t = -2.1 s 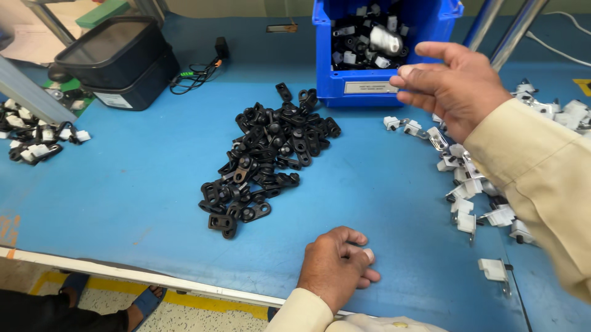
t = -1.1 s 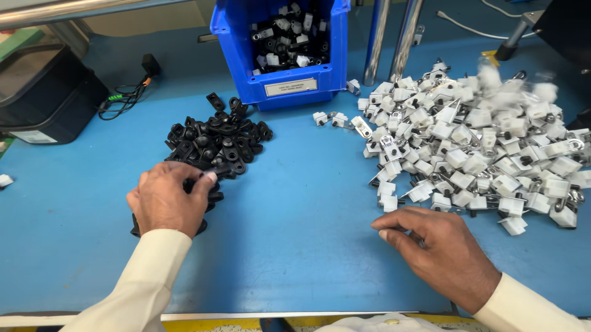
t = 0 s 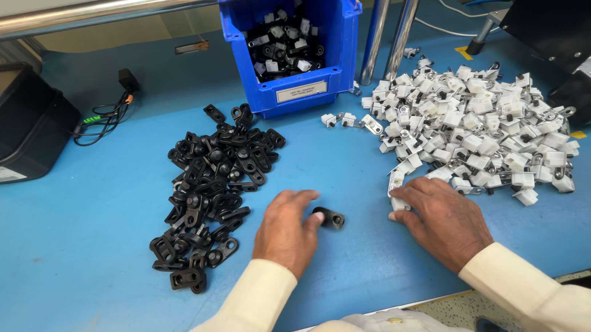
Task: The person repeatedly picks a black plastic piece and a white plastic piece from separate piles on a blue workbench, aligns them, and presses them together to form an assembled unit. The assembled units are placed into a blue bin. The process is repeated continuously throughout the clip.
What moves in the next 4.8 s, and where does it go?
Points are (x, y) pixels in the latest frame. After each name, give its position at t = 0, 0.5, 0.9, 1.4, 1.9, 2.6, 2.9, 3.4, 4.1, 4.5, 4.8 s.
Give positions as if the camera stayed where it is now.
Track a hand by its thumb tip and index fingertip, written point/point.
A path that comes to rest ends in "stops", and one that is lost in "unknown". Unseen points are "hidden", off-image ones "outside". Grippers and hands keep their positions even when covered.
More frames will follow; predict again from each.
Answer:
black plastic piece: (329, 219) (342, 220) (341, 222) (355, 233) (346, 228) (339, 228) (338, 225) (342, 225) (343, 229) stops
white plastic piece with metal tab: (399, 204) (373, 217) (363, 212) (364, 213) (357, 216) (354, 223) (352, 220) (347, 215) stops
left hand: (317, 217)/(315, 191) (341, 218)/(337, 211) (340, 213)/(335, 225) (350, 226)/(336, 223) (347, 230)/(335, 237) (332, 217)/(335, 231) (332, 222)/(334, 230) (359, 226)/(336, 243) (331, 218)/(335, 231) (348, 223)/(341, 240) (346, 223)/(341, 234)
right hand: (390, 216)/(392, 191) (374, 224)/(376, 201) (366, 218)/(370, 202) (362, 221)/(364, 208) (350, 230)/(351, 206) (349, 234)/(347, 218) (346, 231)/(340, 208) (348, 217)/(339, 206) (339, 219)/(333, 207) (342, 214)/(338, 213) (341, 214)/(346, 218)

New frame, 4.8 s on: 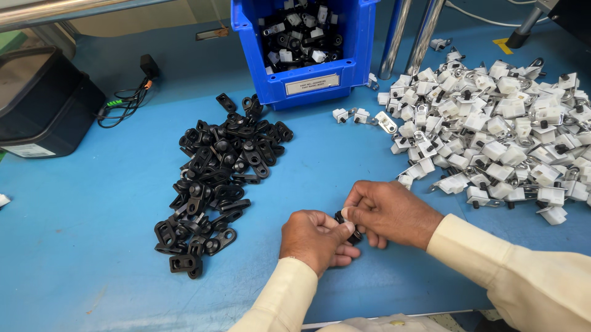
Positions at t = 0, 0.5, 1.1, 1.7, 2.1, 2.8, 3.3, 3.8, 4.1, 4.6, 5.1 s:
black plastic piece: (348, 229) (339, 225) (344, 227) (335, 224) (347, 224) (348, 220) (357, 234) (362, 209) (362, 208) (363, 216) (362, 211)
white plastic piece with metal tab: (348, 216) (340, 217) (344, 220) (336, 221) (348, 219) (345, 218) (358, 235) (364, 211) (363, 210) (365, 218) (363, 212)
left hand: (351, 223)/(345, 233) (347, 229)/(337, 235) (354, 231)/(343, 214) (344, 231)/(338, 212) (355, 227)/(347, 208) (353, 223)/(341, 207) (365, 232)/(353, 230) (352, 203)/(369, 217) (354, 206)/(367, 218) (360, 207)/(364, 225) (359, 211)/(365, 225)
right hand: (347, 212)/(351, 217) (338, 208)/(346, 215) (349, 210)/(361, 231) (358, 229)/(351, 228) (359, 222)/(359, 231) (367, 216)/(359, 227) (363, 221)/(363, 225) (372, 202)/(373, 218) (372, 208)/(369, 221) (374, 204)/(371, 219) (373, 201)/(370, 219)

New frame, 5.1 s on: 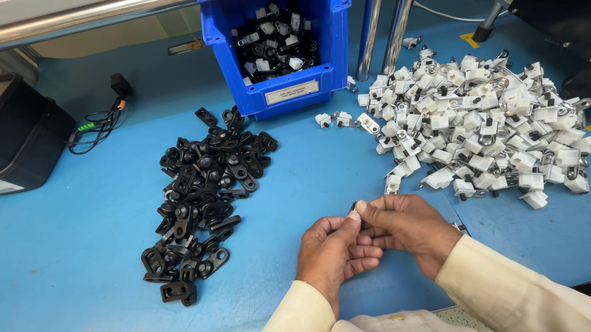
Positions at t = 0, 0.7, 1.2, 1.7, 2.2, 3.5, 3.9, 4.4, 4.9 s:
black plastic piece: (355, 213) (350, 225) (357, 221) (356, 218) (355, 221) hidden hidden hidden hidden
black plastic piece: hidden hidden hidden hidden hidden (248, 156) (259, 164) (315, 209) (331, 219)
white plastic piece with metal tab: (392, 184) (392, 184) (392, 184) (392, 184) (392, 184) (404, 183) (391, 210) (393, 215) (372, 209)
left hand: (352, 214)/(358, 227) (363, 223)/(356, 229) (353, 216)/(357, 230) (353, 216)/(356, 229) (367, 228)/(348, 211) (249, 168)/(244, 149) (257, 170)/(248, 159) (307, 208)/(301, 206) (320, 217)/(313, 217)
right hand: (364, 202)/(363, 220) (360, 201)/(360, 213) (366, 226)/(356, 211) (367, 220)/(359, 207) (372, 226)/(361, 211) (393, 196)/(395, 169) (386, 200)/(379, 186) (385, 224)/(384, 200) (371, 217)/(374, 199)

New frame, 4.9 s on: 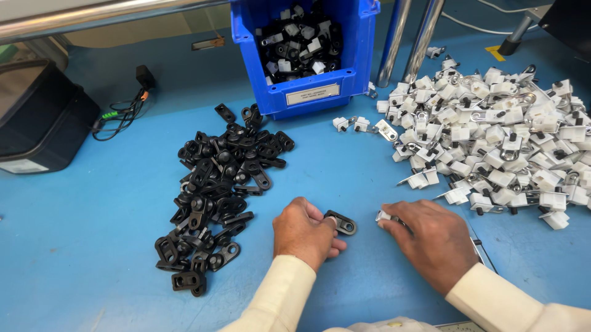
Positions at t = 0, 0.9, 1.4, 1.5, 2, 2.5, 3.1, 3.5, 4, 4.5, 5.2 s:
black plastic piece: (341, 223) (362, 230) (358, 228) (358, 223) (359, 222) (364, 233) (361, 228) (364, 230) (351, 228) (356, 234) (354, 228)
white plastic piece with metal tab: (384, 217) (368, 219) (366, 227) (366, 224) (365, 215) (364, 217) (364, 216) (366, 223) (352, 222) (357, 230) (356, 227)
left hand: (330, 220)/(323, 220) (357, 227)/(352, 231) (347, 222)/(349, 235) (349, 220)/(348, 224) (388, 229)/(361, 246) (355, 222)/(359, 240) (370, 224)/(365, 242) (370, 231)/(366, 242) (359, 230)/(353, 235) (363, 241)/(352, 224) (364, 238)/(351, 224)
right hand: (381, 224)/(385, 207) (369, 228)/(368, 207) (367, 236)/(366, 218) (369, 234)/(364, 213) (369, 218)/(363, 208) (362, 221)/(355, 209) (364, 214)/(361, 213) (361, 216)/(365, 219) (362, 197)/(367, 216) (360, 220)/(369, 236) (363, 217)/(364, 236)

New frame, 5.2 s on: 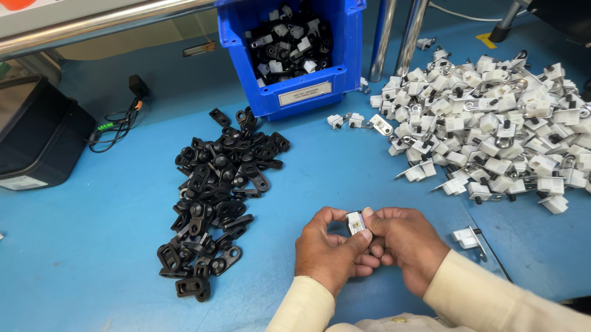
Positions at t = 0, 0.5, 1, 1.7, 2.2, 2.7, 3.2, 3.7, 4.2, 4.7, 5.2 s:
black plastic piece: (355, 224) (347, 218) (355, 220) (351, 223) (354, 220) (354, 221) (357, 222) (364, 234) (353, 226) (359, 224) (364, 221)
left hand: (366, 233)/(352, 221) (355, 227)/(346, 210) (362, 224)/(351, 210) (360, 226)/(345, 213) (364, 222)/(348, 210) (364, 234)/(351, 215) (369, 234)/(356, 247) (358, 227)/(363, 243) (368, 232)/(341, 221) (365, 229)/(354, 208) (370, 226)/(357, 210)
right hand: (363, 213)/(366, 231) (373, 216)/(364, 224) (368, 210)/(370, 230) (371, 209)/(365, 230) (383, 212)/(374, 236) (370, 213)/(369, 221) (364, 216)/(367, 223) (364, 218)/(365, 213) (357, 214)/(354, 212) (367, 213)/(371, 226) (371, 213)/(375, 229)

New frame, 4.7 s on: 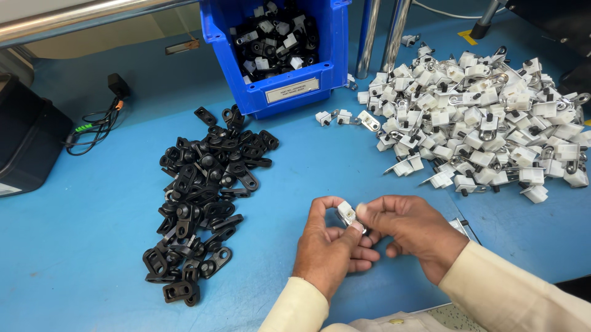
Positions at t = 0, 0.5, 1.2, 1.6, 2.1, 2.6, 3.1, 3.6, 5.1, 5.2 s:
black plastic piece: (350, 220) (354, 217) (356, 229) (361, 213) (359, 208) (356, 208) (359, 216) (360, 222) (363, 224) (366, 223)
white plastic piece with metal tab: (349, 215) (352, 215) (360, 230) (360, 213) (363, 208) (359, 209) (364, 219) (363, 222) stops
left hand: (356, 225)/(344, 205) (361, 222)/(348, 207) (359, 222)/(348, 223) (347, 206)/(361, 218) (365, 210)/(366, 208) (366, 211)/(364, 212) (370, 222)/(365, 222) (369, 228)/(364, 229) (366, 226)/(365, 232) (365, 224)/(365, 234)
right hand: (358, 209)/(361, 222) (361, 209)/(366, 225) (369, 220)/(370, 229) (377, 193)/(373, 216) (375, 194)/(368, 209) (370, 196)/(367, 212) (372, 200)/(369, 211) (373, 191)/(369, 217) (374, 229)/(362, 213) (375, 231)/(360, 211)

